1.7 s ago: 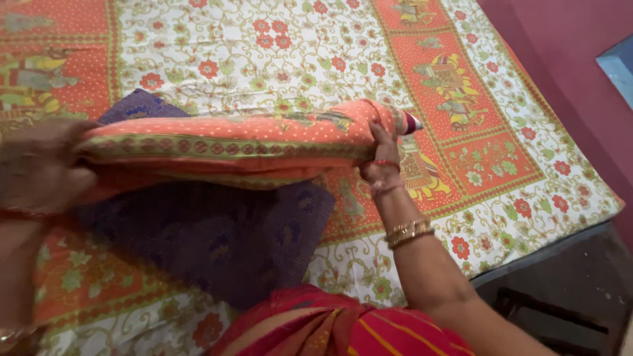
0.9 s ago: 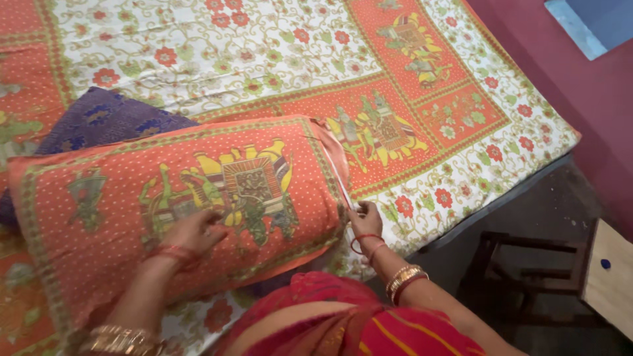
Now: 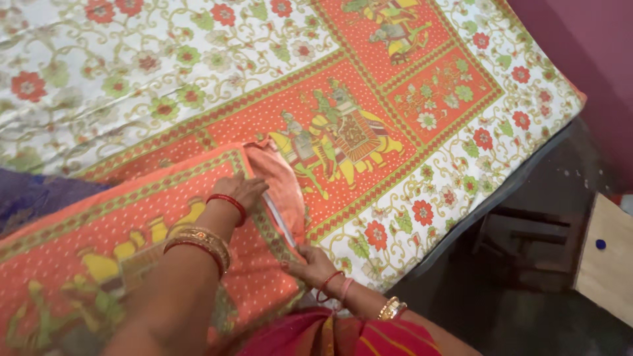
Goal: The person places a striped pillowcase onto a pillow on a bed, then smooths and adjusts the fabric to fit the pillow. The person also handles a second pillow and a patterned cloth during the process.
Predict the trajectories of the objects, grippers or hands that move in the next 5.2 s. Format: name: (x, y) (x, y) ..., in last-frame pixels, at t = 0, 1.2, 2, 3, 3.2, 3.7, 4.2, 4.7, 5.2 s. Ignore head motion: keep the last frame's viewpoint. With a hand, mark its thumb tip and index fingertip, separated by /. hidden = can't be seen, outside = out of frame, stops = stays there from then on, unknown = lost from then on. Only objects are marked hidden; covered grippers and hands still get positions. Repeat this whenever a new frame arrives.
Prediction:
orange elephant-print pillow: (124, 277) (167, 253) (147, 272) (141, 268) (141, 273) (140, 274) (135, 275) (136, 275) (138, 269)
left hand: (250, 199)/(259, 193) (249, 151)/(251, 150) (300, 255)/(300, 247) (295, 261)/(301, 252) (309, 264)/(313, 256) (298, 264)/(306, 245) (283, 236)/(284, 231) (285, 225)/(283, 218) (267, 194)/(258, 197)
right hand: (284, 266)/(287, 260) (291, 254)/(296, 262) (324, 222)/(326, 220) (311, 232)/(309, 236) (299, 245)/(294, 248) (302, 258)/(296, 255) (299, 237)/(297, 244) (292, 255)/(286, 253) (273, 204)/(271, 207)

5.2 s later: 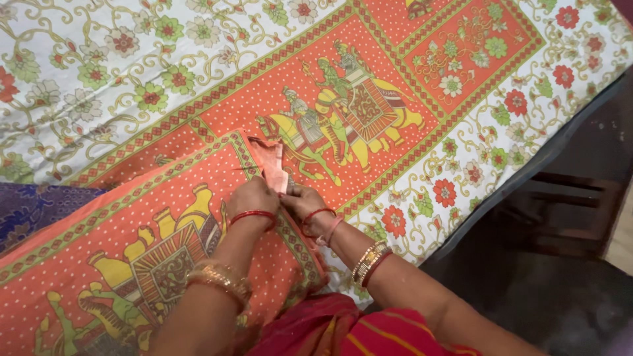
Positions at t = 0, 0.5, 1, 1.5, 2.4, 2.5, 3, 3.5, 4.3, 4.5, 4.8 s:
orange elephant-print pillow: (143, 272) (147, 270) (148, 266) (152, 266) (153, 264) (157, 264) (138, 272) (106, 307) (116, 317) (64, 320) outside
left hand: (274, 189)/(264, 191) (277, 176)/(271, 178) (266, 163)/(254, 159) (250, 160)/(235, 162) (252, 122)/(254, 123) (264, 129)/(262, 120) (279, 220)/(280, 204) (266, 272)/(259, 242) outside outside/(53, 339) outside
right hand: (282, 196)/(279, 198) (280, 199)/(271, 198) (275, 170)/(270, 180) (271, 159)/(270, 158) (277, 159)/(268, 159) (292, 175)/(283, 173) (301, 250)/(310, 242) (287, 263)/(292, 223) (256, 254)/(250, 236) (220, 282)/(212, 257) unknown

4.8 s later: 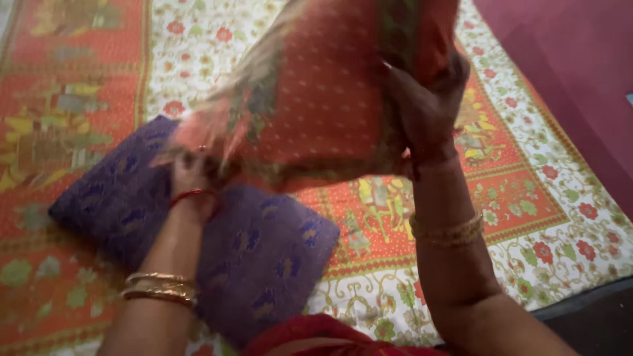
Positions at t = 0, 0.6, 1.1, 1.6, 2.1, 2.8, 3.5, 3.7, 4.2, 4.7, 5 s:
orange elephant-print pillow: (316, 84) (314, 189) (316, 184) (346, 84) (454, 121) (409, 175) (431, 45) (354, 87) (370, 143) stops
left hand: (208, 149)/(203, 147) (214, 229)/(216, 235) (217, 220)/(225, 225) (252, 176)/(272, 185) (275, 187)/(290, 199) (276, 192)/(285, 204) (264, 200)/(274, 207) (260, 212)/(268, 220) (252, 257)/(244, 260) (225, 272)/(221, 271) (213, 268)/(211, 266)
right hand: (383, 65)/(391, 33) (312, 280)/(304, 270) (324, 268)/(315, 240) (429, 97)/(431, 89) (559, 126)/(562, 113) (499, 184)/(502, 189) (480, 13)/(480, 7) (371, 131)/(373, 130) (340, 270)/(338, 254) (328, 240)/(328, 233) (279, 249)/(278, 237)

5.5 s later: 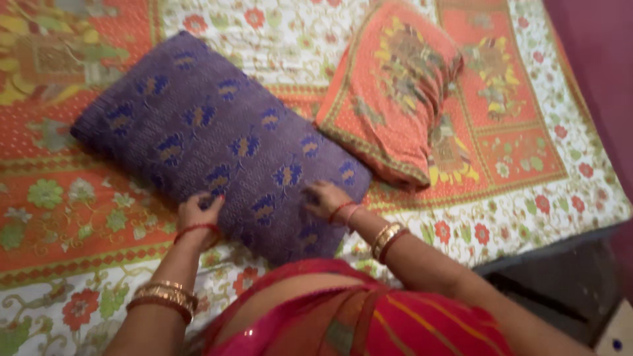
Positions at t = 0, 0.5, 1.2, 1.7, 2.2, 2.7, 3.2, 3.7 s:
left hand: (221, 200)/(205, 197) (239, 212)/(228, 211) (264, 175)/(267, 173) (360, 204)/(357, 194) (541, 249)/(530, 225) (546, 201)/(531, 174) (550, 164)/(527, 145) (584, 187)/(539, 152)
right hand: (306, 208)/(302, 191) (304, 216)/(296, 193) (316, 203)/(313, 182) (473, 275)/(482, 242) outside outside outside (605, 177)/(594, 149)

